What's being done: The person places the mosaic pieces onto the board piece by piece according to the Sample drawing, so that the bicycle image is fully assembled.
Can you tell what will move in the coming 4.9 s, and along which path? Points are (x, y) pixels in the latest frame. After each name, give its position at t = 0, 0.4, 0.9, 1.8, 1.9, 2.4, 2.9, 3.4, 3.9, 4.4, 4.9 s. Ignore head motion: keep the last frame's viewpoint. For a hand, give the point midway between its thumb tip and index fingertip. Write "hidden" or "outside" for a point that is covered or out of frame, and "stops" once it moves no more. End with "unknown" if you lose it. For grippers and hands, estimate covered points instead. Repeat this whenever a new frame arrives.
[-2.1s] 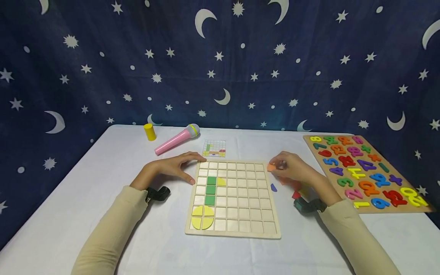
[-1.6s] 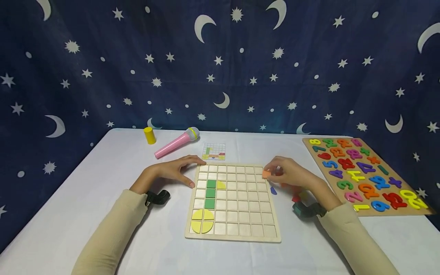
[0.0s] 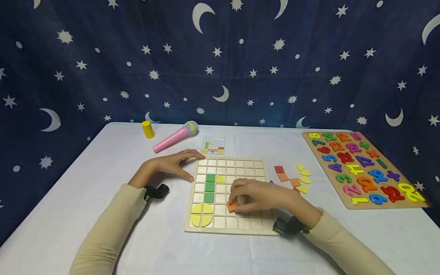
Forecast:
orange square tile: (232, 206) (226, 209) (219, 210) stops
orange square tile: (283, 177) (283, 177) (283, 177) (283, 177) (283, 177) (283, 177) (282, 177) (278, 177) (275, 176) (272, 176) (263, 184)
right hand: (234, 211) (228, 214) (223, 215) (248, 191) (254, 187) (271, 182) (282, 180) (278, 180) (276, 178) (273, 178) (264, 187)

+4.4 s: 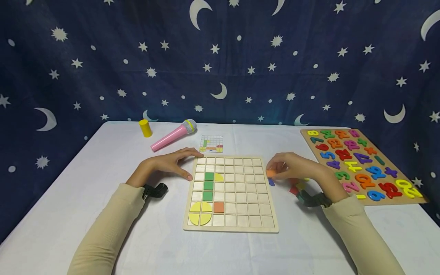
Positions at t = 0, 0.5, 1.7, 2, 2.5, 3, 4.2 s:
orange square tile: (271, 173) (261, 182) (238, 207) (239, 208) (231, 208) stops
right hand: (272, 176) (262, 185) (242, 211) (242, 211) (233, 212) (233, 210) (277, 175)

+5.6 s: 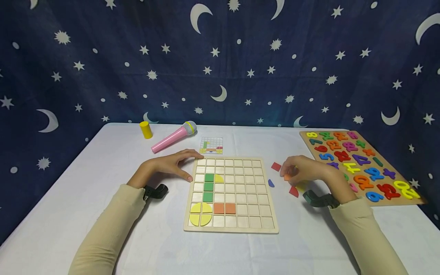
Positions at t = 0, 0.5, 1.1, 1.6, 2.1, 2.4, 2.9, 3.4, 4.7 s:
orange square tile: (288, 177) (279, 177) (266, 188) (253, 202) (245, 208) stops
right hand: (287, 181) (279, 182) (266, 194) (252, 207) (247, 212) (246, 212) (248, 209) (269, 188) (287, 187)

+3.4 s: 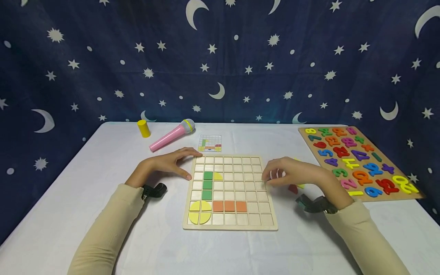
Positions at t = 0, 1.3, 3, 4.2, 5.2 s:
red quarter-circle tile: (293, 189) (287, 183) (257, 193) (252, 196) (252, 196)
right hand: (268, 185) (286, 184) (258, 197) (254, 198) (273, 168)

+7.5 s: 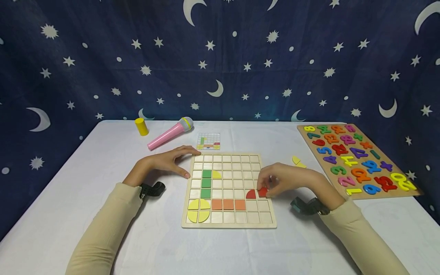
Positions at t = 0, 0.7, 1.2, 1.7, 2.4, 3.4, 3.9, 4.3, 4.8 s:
yellow quarter-circle tile: (296, 160) (296, 160) (296, 160) (296, 160) (295, 159) (289, 161) (284, 162) (276, 167) (267, 176)
right hand: (265, 196) (268, 188) (285, 170) (293, 164) (293, 166) (290, 163) (286, 164) (278, 171) (270, 180)

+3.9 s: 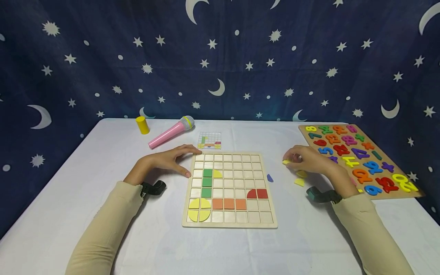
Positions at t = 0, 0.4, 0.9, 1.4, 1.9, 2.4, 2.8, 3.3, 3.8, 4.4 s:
yellow quarter-circle tile: (285, 162) (278, 167) (269, 176) (262, 189) (256, 203) stops
right hand: (287, 164) (279, 170) (271, 180) (263, 194) (257, 208) (256, 210) (255, 209) (270, 190) (284, 177) (296, 167)

